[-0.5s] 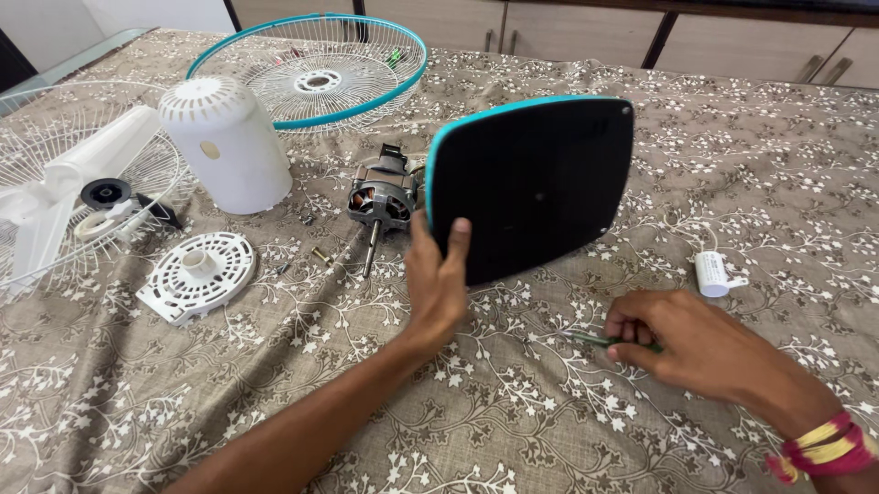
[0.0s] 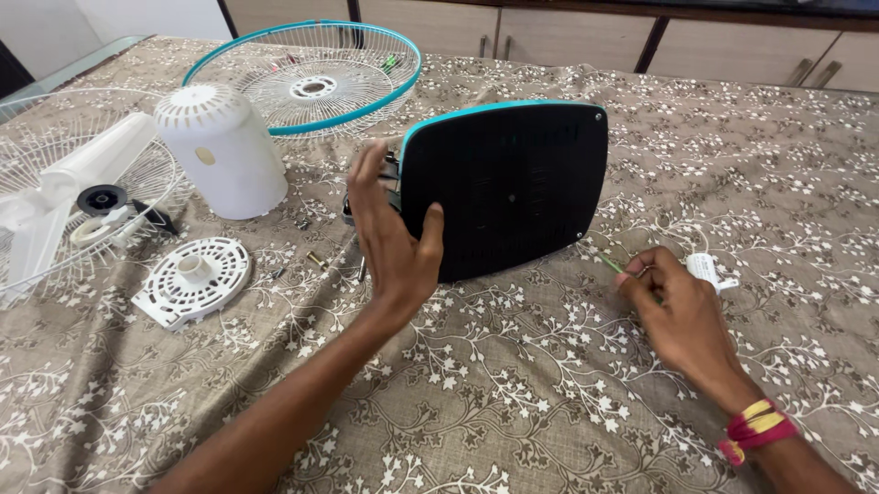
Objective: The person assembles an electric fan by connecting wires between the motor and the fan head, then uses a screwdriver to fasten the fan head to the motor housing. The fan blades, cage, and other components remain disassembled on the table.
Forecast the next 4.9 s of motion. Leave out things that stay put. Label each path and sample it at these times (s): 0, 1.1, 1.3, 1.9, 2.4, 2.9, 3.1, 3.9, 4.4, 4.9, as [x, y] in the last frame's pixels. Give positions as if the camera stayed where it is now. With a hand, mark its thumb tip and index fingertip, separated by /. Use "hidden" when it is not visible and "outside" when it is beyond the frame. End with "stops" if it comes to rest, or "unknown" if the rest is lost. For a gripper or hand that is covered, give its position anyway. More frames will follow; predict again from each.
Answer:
green-handled screwdriver: [617, 269] [620, 268] [619, 267] [604, 265] [602, 262] [597, 256] [609, 264] [605, 258] [606, 261] [612, 260]
left hand: [434, 203]/[380, 141] [567, 191]/[533, 131] [570, 190]/[531, 131] [574, 191]/[529, 135] [576, 192]/[528, 132] stops
right hand: [629, 277]/[629, 282] [624, 272]/[621, 257] [623, 271]/[619, 262] [619, 281]/[608, 261] [607, 272]/[615, 261] [622, 284]/[607, 269] [613, 269]/[617, 255] [613, 264]/[619, 254] [612, 265]/[625, 257] [602, 258]/[618, 245]

